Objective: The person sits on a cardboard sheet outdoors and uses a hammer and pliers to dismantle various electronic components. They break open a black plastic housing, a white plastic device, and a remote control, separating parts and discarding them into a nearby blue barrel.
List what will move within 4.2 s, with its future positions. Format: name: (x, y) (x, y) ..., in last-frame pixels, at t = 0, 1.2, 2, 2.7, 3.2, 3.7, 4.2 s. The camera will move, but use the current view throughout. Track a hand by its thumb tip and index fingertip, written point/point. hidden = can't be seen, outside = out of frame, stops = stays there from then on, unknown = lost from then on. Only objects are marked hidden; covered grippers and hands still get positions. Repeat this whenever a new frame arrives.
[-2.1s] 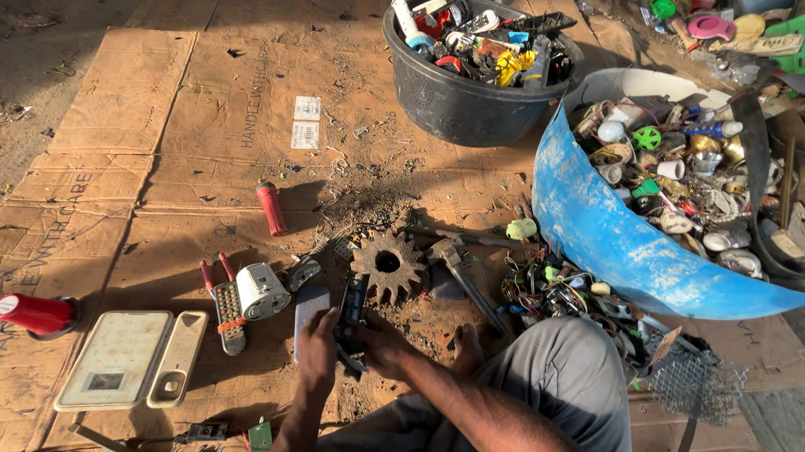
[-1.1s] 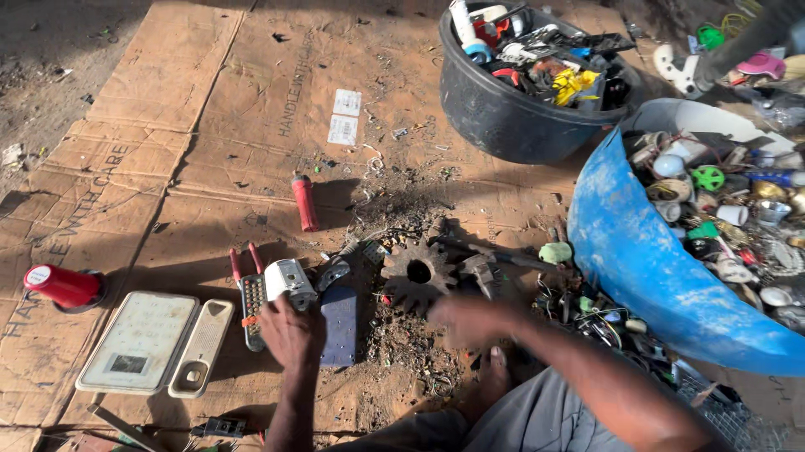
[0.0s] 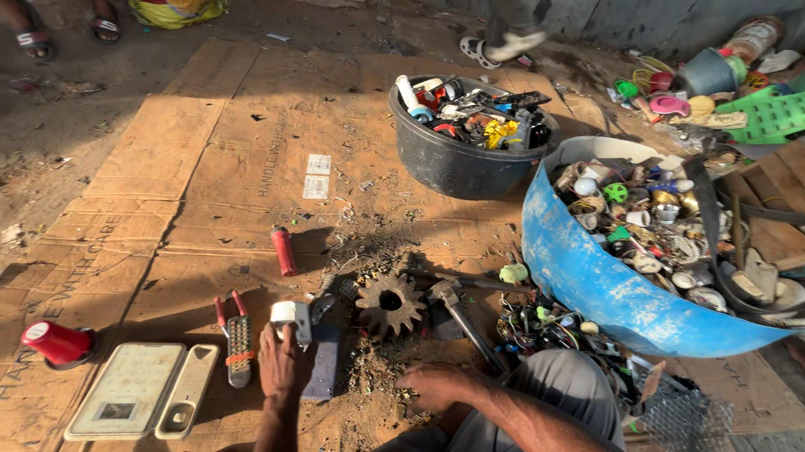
white cylindrical plastic casing: (291, 323) (375, 352) (359, 313) (359, 309) (356, 301) (341, 305) (317, 333)
hammer: (464, 321) (464, 321) (455, 307) (404, 326) (405, 315) (432, 314) (410, 343)
left hand: (312, 343)/(284, 324) (373, 364)/(341, 323) (373, 340)/(333, 314) (382, 333)/(342, 301) (379, 338)/(344, 301) (346, 341)/(331, 310) (279, 337)/(300, 322)
right hand: (412, 413)/(402, 388) (400, 372)/(372, 327) (456, 326)/(461, 325) (401, 323)/(417, 335) (401, 317)/(415, 333) (417, 318)/(428, 334) (374, 359)/(392, 340)

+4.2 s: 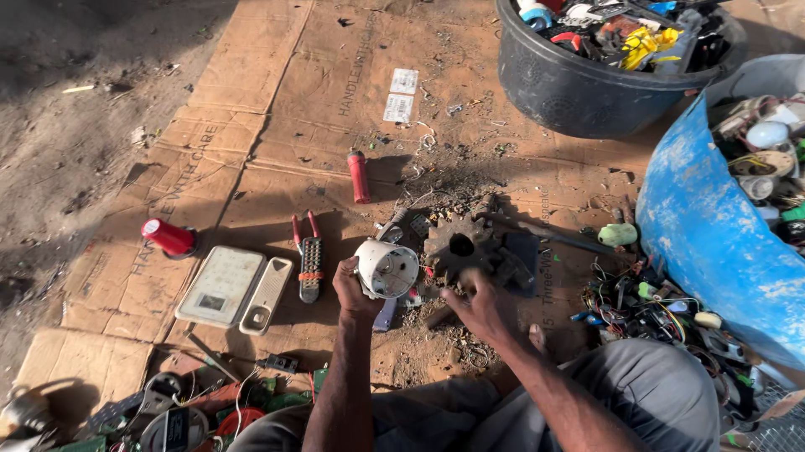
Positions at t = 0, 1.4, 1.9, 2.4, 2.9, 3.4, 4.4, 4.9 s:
white cylindrical plastic casing: (386, 269) (369, 313) (369, 313) (369, 313) (407, 298) (435, 263) (448, 251) (453, 256)
hammer: (484, 288) (470, 294) stops
round off-white inner mechanism: (395, 270) (442, 281) (444, 272) (445, 266) (597, 262) (655, 296) stops
left hand: (353, 258)/(374, 246) (393, 271)/(369, 267) (433, 270)/(436, 261) (431, 265)/(437, 264) (401, 269)/(365, 260) (401, 238)/(405, 245) (377, 247)/(385, 249) (445, 267)/(434, 247)
right hand: (443, 296)/(465, 280) (435, 313)/(445, 290) (448, 290)/(474, 256) (456, 291)/(460, 259) (610, 262)/(612, 244) (650, 248)/(660, 237) (450, 258)/(466, 229) (493, 237)/(462, 235)

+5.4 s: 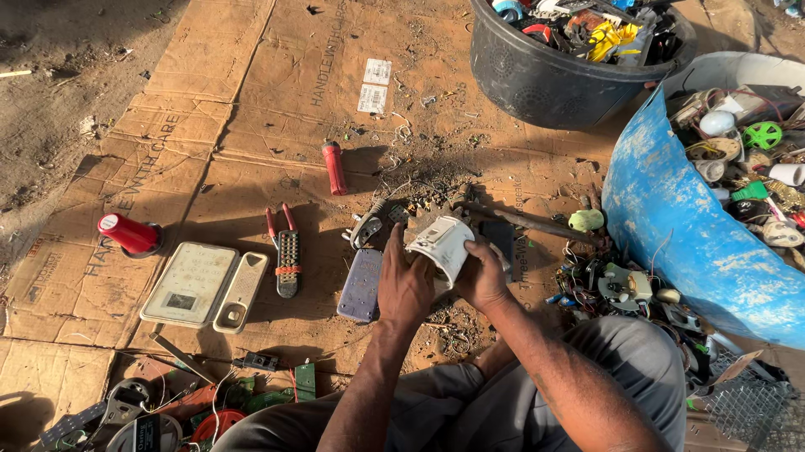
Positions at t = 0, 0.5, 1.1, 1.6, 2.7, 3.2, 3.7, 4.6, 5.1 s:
white cylindrical plastic casing: (441, 247) (444, 247) (514, 220) (494, 228) (522, 7) stops
black plug with short cord: (366, 230) (366, 230) (366, 230) (366, 230) (366, 230) (366, 230) (356, 231) (322, 296) (337, 323)
left hand: (429, 262)/(425, 248) (420, 259)/(435, 266) (419, 272)/(419, 287) (389, 267)/(388, 267) (408, 252)/(420, 253) (364, 259)/(346, 249) (362, 226)/(362, 203) (327, 307)/(310, 279) (343, 269)/(319, 254)
right hand: (472, 244)/(447, 235) (457, 237)/(460, 221) (531, 203)/(553, 209) (524, 200)/(502, 198) (509, 260)/(503, 248) (508, 266)/(504, 243) (479, 288)/(477, 282) (480, 260)/(482, 248) (486, 287)/(490, 270)

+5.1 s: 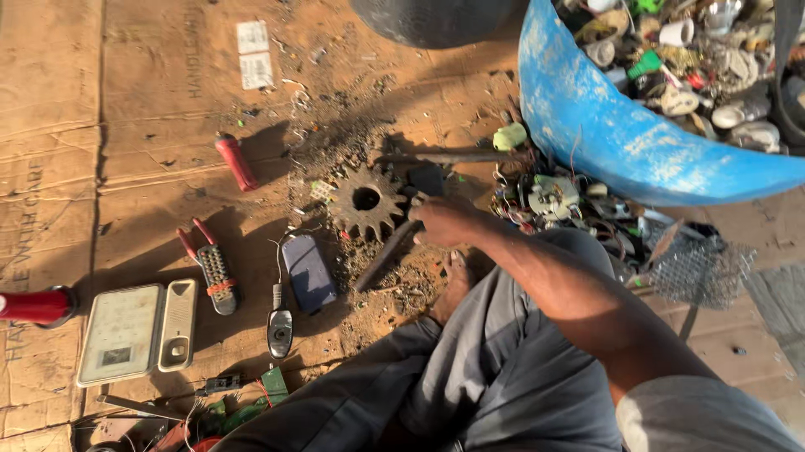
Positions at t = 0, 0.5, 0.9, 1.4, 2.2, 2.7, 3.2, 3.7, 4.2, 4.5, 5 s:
black plug with short cord: (279, 331) (288, 342) (225, 334) (91, 317) (19, 358) (86, 337) (207, 304) (250, 291) (263, 292) (269, 285) (277, 279)
red-handled pliers: (197, 242) (197, 242) (197, 242) (197, 242) (197, 242) (253, 296) (305, 308) (309, 307) (275, 352) (280, 336) (291, 329)
remote control with orange band: (218, 279) (218, 279) (218, 279) (218, 279) (248, 344) (230, 367) stops
left hand: (265, 276)/(235, 270) (256, 274)/(233, 262) (286, 275)/(287, 264) (13, 369)/(26, 357) outside (40, 346)/(51, 335) (165, 299)/(172, 292) (198, 286)/(213, 285) (232, 279)/(245, 279) (245, 276)/(254, 283) (257, 274)/(265, 290)
right hand: (419, 241)/(419, 222) (430, 254)/(428, 237) (433, 265)/(424, 240) (367, 325)/(352, 306) (255, 320)/(257, 286) (275, 291)/(281, 299) (301, 283)/(295, 285) (333, 317)/(334, 323) (317, 360)/(286, 362) (323, 338)/(289, 335) (319, 334)/(293, 332)

